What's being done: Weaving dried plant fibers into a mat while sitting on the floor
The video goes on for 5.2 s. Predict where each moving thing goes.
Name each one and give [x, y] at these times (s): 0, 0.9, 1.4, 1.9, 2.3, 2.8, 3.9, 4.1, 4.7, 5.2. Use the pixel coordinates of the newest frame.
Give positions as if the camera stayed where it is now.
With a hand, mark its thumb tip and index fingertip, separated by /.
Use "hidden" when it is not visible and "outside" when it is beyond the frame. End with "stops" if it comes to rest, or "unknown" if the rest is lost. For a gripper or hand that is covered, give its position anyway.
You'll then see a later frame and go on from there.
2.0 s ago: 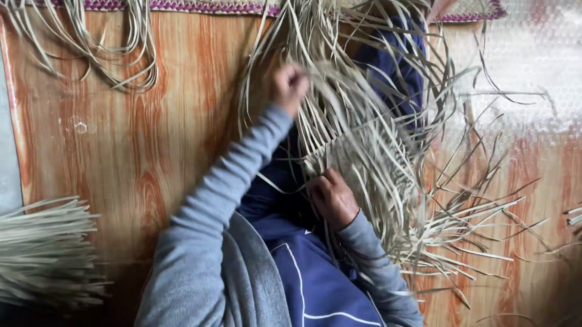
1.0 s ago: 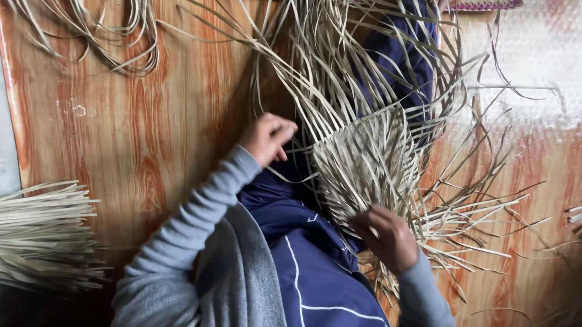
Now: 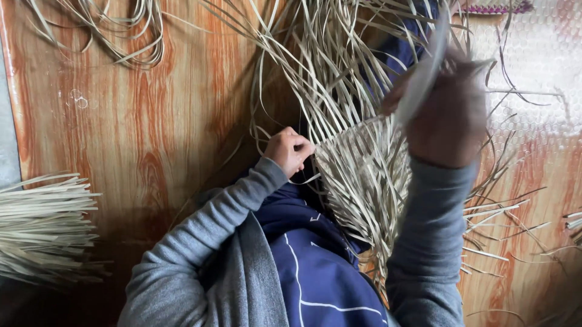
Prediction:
partly woven fiber mat: [366, 173] [378, 171] [377, 185] [392, 186] [386, 184] [385, 192] [395, 194] [388, 196] [383, 183] [380, 187]
left hand: [311, 148]/[310, 152] [319, 148]/[317, 152] [321, 159]/[310, 152] [374, 136]/[365, 128] [377, 137]/[367, 135] [379, 147]/[372, 150] [381, 143]/[378, 150] [376, 144]/[364, 149] [376, 136]/[370, 140] [383, 142]/[377, 147]
right hand: [447, 78]/[417, 49] [427, 248]/[431, 245] [454, 216]/[477, 207] [415, 122]/[419, 116] [419, 127]/[426, 122] [430, 137]/[434, 126] [399, 149]/[392, 145] [402, 163]/[396, 158] unknown

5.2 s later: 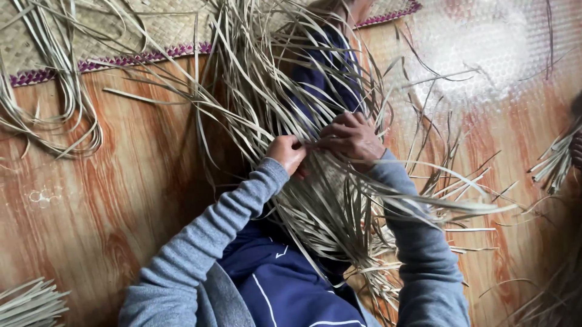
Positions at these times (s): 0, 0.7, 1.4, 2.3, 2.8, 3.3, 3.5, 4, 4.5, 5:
left hand: [314, 149]/[311, 155] [316, 151]/[312, 148] [307, 150]/[305, 153] [315, 162]/[308, 162] [315, 152]/[314, 151] [319, 153]/[318, 151] [325, 153]/[321, 150] [321, 153]/[320, 152] [321, 151]/[315, 148] [321, 145]/[316, 147]
right hand: [321, 149]/[319, 144] [317, 139]/[322, 139] [325, 150]/[327, 144] [321, 139]/[323, 141] [334, 155]/[336, 149] [328, 141]/[329, 133] [342, 133]/[334, 131] [344, 144]/[336, 144] [329, 141]/[331, 135] [341, 149]/[336, 147]

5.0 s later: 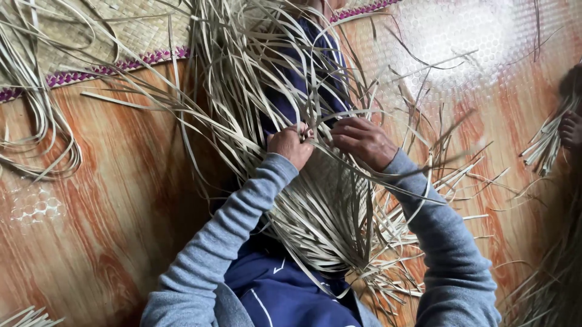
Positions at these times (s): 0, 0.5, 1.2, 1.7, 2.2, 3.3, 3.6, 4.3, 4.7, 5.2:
partly woven fiber mat: [325, 189] [326, 190] [325, 193] [321, 195] [327, 198] [325, 199] [321, 199] [317, 211] [325, 209] [311, 207]
left hand: [314, 139]/[310, 141] [313, 146]/[314, 147] [311, 142]/[313, 144] [307, 154]/[314, 147] [312, 155]/[316, 150] [308, 153]/[313, 148] [312, 154]/[311, 152] [322, 163]/[310, 153] [314, 149]/[303, 154] [310, 144]/[292, 150]
right hand: [335, 143]/[330, 140] [336, 136]/[336, 138] [328, 138]/[328, 132] [341, 154]/[336, 156] [328, 128]/[337, 130] [327, 138]/[331, 136] [328, 158]/[329, 144] [307, 177]/[325, 161] [455, 260]/[457, 251] [309, 208]/[318, 189]

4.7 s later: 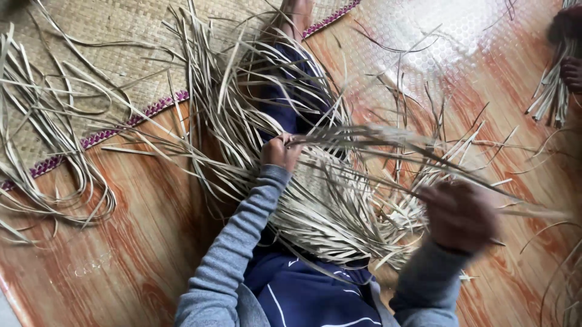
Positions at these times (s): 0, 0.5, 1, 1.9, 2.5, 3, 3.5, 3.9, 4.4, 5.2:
partly woven fiber mat: [323, 195] [314, 197] [314, 199] [315, 192] [309, 188] [310, 185] [317, 182] [313, 180] [309, 181] [307, 181]
left hand: [303, 141]/[294, 149] [299, 138]/[284, 149] [142, 84]/[142, 92] [301, 131]/[313, 131] [269, 116]/[267, 115] [290, 123]/[292, 119] [289, 134]/[288, 134] [276, 129]/[275, 130] [287, 125]/[286, 129] [254, 135]/[243, 123]
right hand: [456, 213]/[455, 204] [310, 198]/[313, 179] [353, 221]/[353, 220] [318, 184]/[326, 155] [324, 175]/[320, 165] [323, 177]/[319, 167] [355, 173]/[365, 159] [370, 175]/[366, 144] [333, 197]/[329, 177] [417, 237]/[412, 233]

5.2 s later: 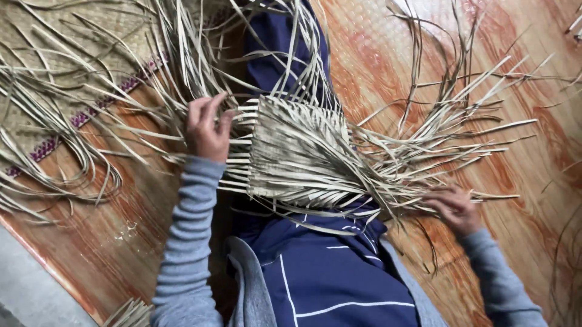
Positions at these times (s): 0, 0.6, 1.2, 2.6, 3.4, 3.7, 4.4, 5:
partly woven fiber mat: [298, 153] [291, 144] [281, 145] [297, 151] [299, 147] stops
left hand: [233, 108]/[221, 94] [246, 200]/[247, 186] [278, 197]/[268, 198] [275, 155]/[268, 140] [276, 163]/[274, 150] stops
right hand: [427, 205]/[423, 200] [349, 214]/[336, 201] [304, 201]/[298, 195] [283, 121]/[293, 104] [283, 118]/[295, 114] [286, 115]/[296, 115] [286, 145]/[295, 136] [306, 150]/[310, 133]

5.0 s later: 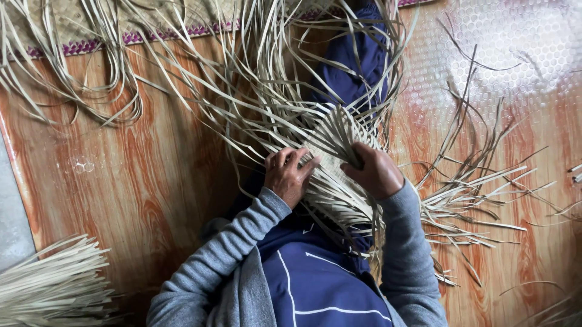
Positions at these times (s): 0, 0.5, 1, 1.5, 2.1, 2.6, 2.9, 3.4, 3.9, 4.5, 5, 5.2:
partly woven fiber mat: [338, 163] [339, 184] [338, 190] [330, 206] [335, 145] [353, 87] [323, 186] [318, 166] [311, 147] [308, 150] [307, 149] [307, 145]
left hand: [312, 167]/[320, 159] [324, 147]/[323, 135] [356, 134]/[334, 131] [312, 171]/[295, 175] [349, 77]/[320, 80] unknown
right hand: [344, 171]/[353, 158] [370, 227]/[375, 209] [393, 182]/[396, 166] [357, 265]/[376, 222] [366, 241]/[377, 210] [479, 144]/[489, 153] [403, 256]/[413, 240] [313, 202]/[331, 142] [310, 156]/[326, 116] [304, 160]/[324, 117] stops

